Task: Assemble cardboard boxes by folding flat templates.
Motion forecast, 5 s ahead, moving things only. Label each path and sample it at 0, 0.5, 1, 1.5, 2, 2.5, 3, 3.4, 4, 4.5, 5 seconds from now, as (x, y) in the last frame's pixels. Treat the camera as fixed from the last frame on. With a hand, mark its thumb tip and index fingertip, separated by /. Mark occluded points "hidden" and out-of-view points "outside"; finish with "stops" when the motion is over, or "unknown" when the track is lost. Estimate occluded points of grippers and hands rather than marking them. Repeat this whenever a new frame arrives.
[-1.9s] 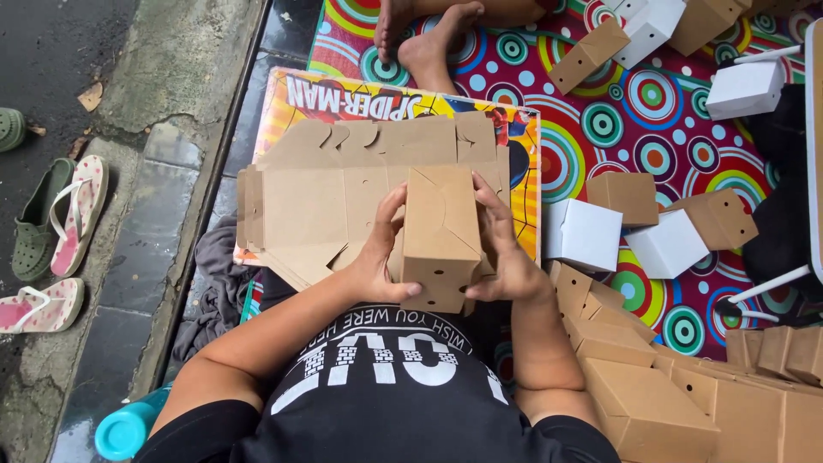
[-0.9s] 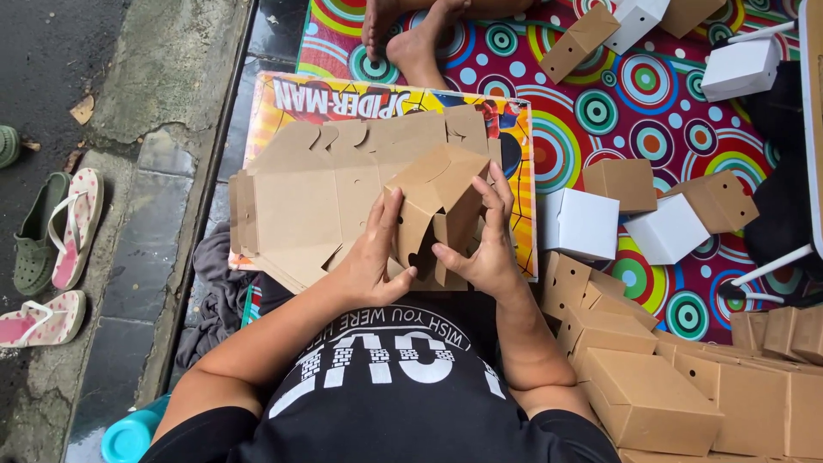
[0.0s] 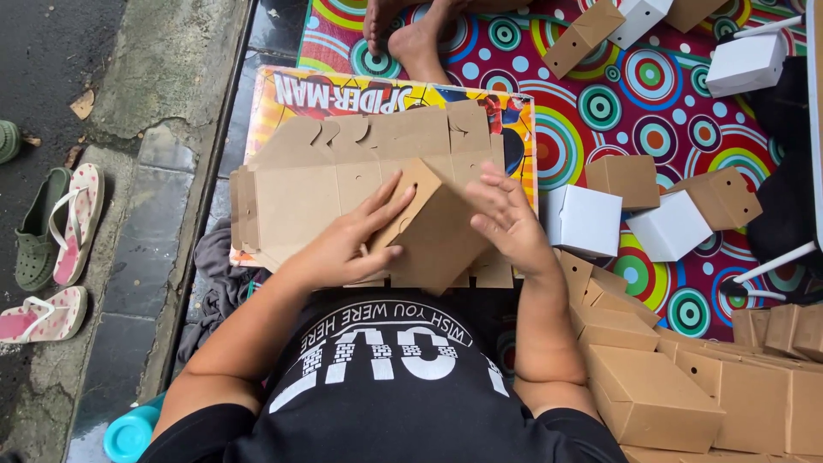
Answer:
brown cardboard box: (431, 229) (629, 29) hidden hidden hidden hidden hidden hidden hidden hidden hidden
brown cardboard box template: (366, 184) (366, 184) (378, 196) (379, 187) (390, 182) (386, 184) (402, 166) (417, 159) (424, 167) (444, 208) (434, 215)
left hand: (398, 254)/(416, 193) (371, 234)/(382, 187) (412, 276)/(414, 230) (405, 242)/(414, 237) (403, 213)/(400, 214) (416, 219)/(416, 215) (396, 229)/(377, 179) (424, 205)/(426, 175) (431, 242)/(422, 219) (412, 248)/(393, 253) (418, 212)/(440, 252)
right hand: (472, 219)/(485, 173) (639, 147)/(654, 111) (481, 171)/(491, 158) (518, 170)/(506, 159) (473, 208)/(483, 202) (448, 219)/(461, 208) (514, 199)/(541, 191) (482, 210)/(501, 205) (454, 230)/(466, 224) (510, 222)/(529, 195) (453, 250)/(444, 228)

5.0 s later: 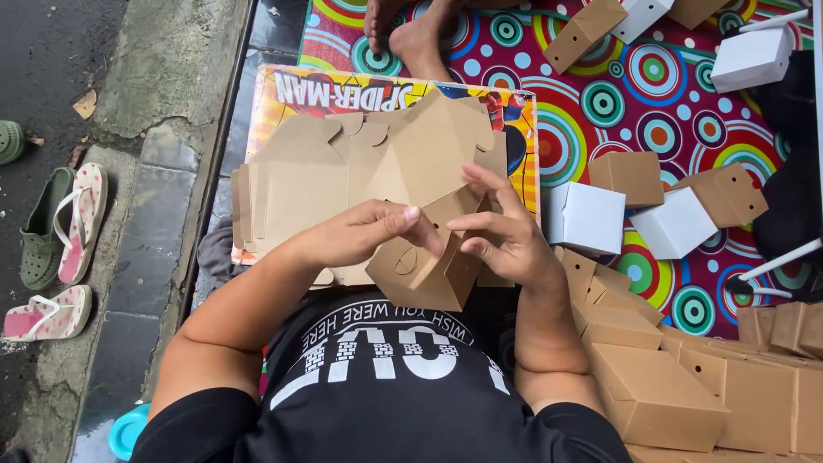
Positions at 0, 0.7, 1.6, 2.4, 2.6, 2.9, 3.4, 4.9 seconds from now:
brown cardboard box template: (437, 212) (462, 218) (465, 213) (435, 213) (432, 220) (428, 222) (427, 215) (405, 176)
left hand: (421, 210)/(443, 250) (392, 262)/(403, 252) (408, 231)/(404, 240) (424, 230)/(417, 238) (420, 225)/(413, 234) (367, 221)/(409, 221) (411, 236)/(400, 215) (356, 193)/(409, 196)
right hand: (456, 248)/(447, 226) (471, 238)/(474, 221) (519, 186)/(533, 186) (434, 230)/(433, 221) (427, 290)/(420, 223) (427, 279)/(420, 220) (427, 269)/(413, 217) (479, 219)/(504, 190)

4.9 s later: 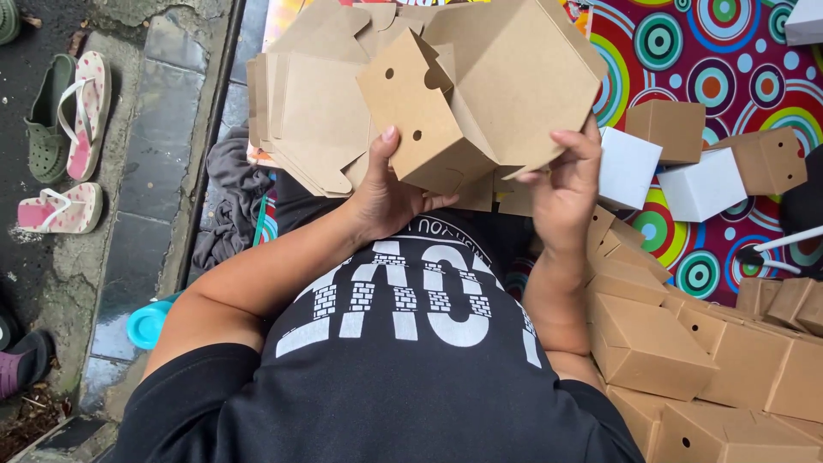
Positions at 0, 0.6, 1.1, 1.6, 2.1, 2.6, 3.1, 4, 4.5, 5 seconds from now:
brown cardboard box template: (444, 109) (436, 129) (445, 120) (474, 148) (471, 157) (466, 170) (466, 172) (464, 171) (465, 172) (467, 152)
left hand: (386, 125)/(442, 134) (436, 179)/(424, 117) (390, 131)/(455, 145) (448, 231)/(415, 93) (451, 239)/(416, 106) (450, 248)/(433, 122) (445, 250)/(429, 123) (445, 244)/(441, 116) (445, 245)/(442, 119) (433, 223)/(420, 76)
right hand: (523, 170)/(558, 139) (458, 204)/(495, 161) (469, 190)/(494, 167) (545, 211)/(535, 160) (552, 156)/(602, 117) (512, 122)/(524, 93) (536, 125)/(494, 132) (502, 181)/(484, 170) (501, 195)/(478, 194) (525, 245)/(565, 123)

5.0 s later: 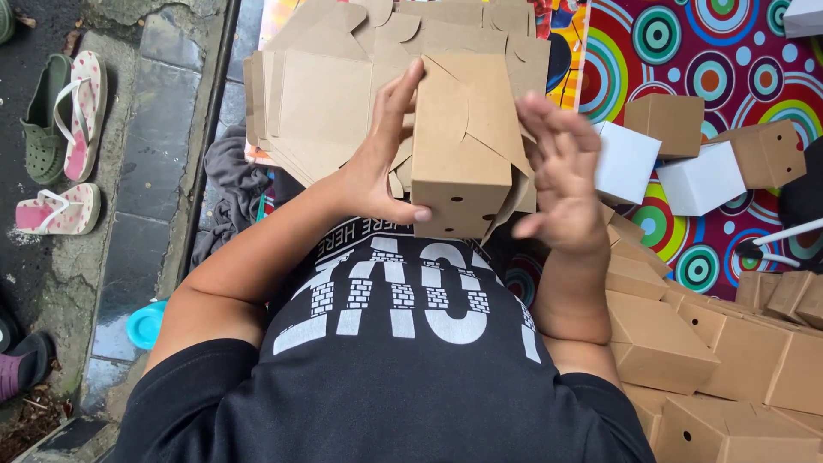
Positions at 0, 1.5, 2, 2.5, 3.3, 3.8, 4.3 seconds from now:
brown cardboard box template: (463, 144) (470, 131) (603, 22) hidden hidden hidden hidden
brown cardboard box template: (366, 96) (366, 96) (366, 96) (366, 96) (407, 104) (423, 105) (430, 108)
left hand: (430, 216)/(414, 68) (437, 195)/(411, 79) (393, 148)/(401, 76) (419, 180)/(424, 121) (411, 202)/(418, 156) (416, 205)/(423, 170) (421, 145)/(418, 145)
right hand: (522, 237)/(561, 114) (481, 159)/(536, 105) (684, 42)/(671, 26) (532, 115)/(554, 87) (516, 138)/(531, 122) (546, 137)/(563, 114) (551, 153)/(553, 147)

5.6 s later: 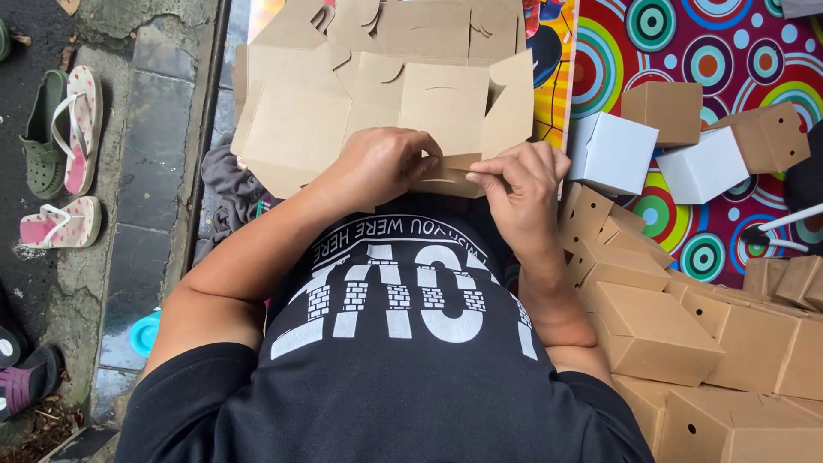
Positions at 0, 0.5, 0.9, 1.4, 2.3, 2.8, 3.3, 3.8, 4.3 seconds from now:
brown cardboard box template: (399, 118) (398, 121) (414, 123) (429, 125) (433, 106) (469, 101) (476, 162) (448, 144) (445, 146)
left hand: (429, 160)/(433, 156) (440, 173)/(457, 129) (441, 223)/(462, 197) (401, 146)/(392, 90) (469, 170)/(484, 137) (386, 123)/(407, 134) (427, 151)/(420, 160) (423, 169)/(415, 214) (366, 155)/(353, 171)
right hand: (464, 171)/(477, 171) (432, 188)/(446, 183) (481, 156)/(503, 143) (508, 156)/(528, 148) (478, 157)/(489, 145) (654, 172)/(655, 149) (521, 192)/(516, 132) (447, 199)/(450, 165) (458, 187)/(491, 117)

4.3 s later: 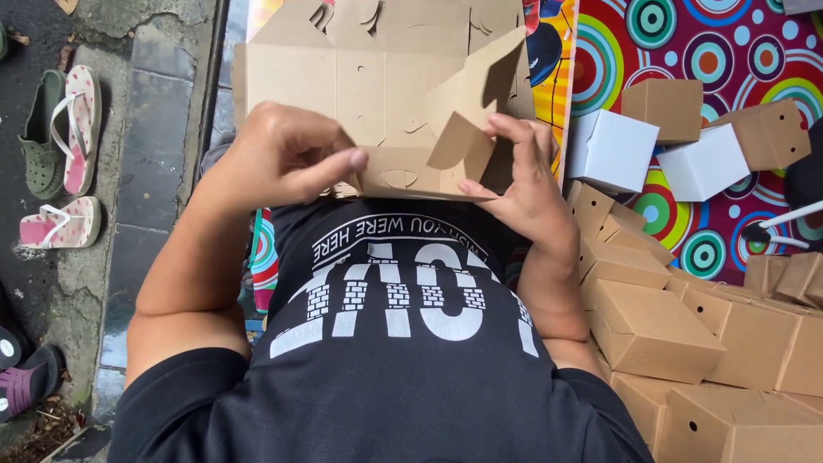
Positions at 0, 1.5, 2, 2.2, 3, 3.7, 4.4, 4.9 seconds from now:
brown cardboard box template: (444, 148) (419, 166) (434, 164) (434, 158) (428, 169) (441, 124) (409, 113) (414, 115)
left hand: (364, 158)/(351, 174) (402, 132)/(406, 131) (417, 198)/(401, 160) (409, 162)/(379, 154) (400, 171)/(383, 147) (359, 139)/(344, 94) (337, 124)/(411, 120) (330, 128)/(408, 122)
right hand: (457, 188)/(490, 117) (414, 251)/(432, 153) (423, 223)/(451, 154) (422, 221)/(456, 150) (427, 232)/(436, 159) (425, 191)/(498, 134) (535, 172)/(580, 149) (531, 150)/(539, 147)

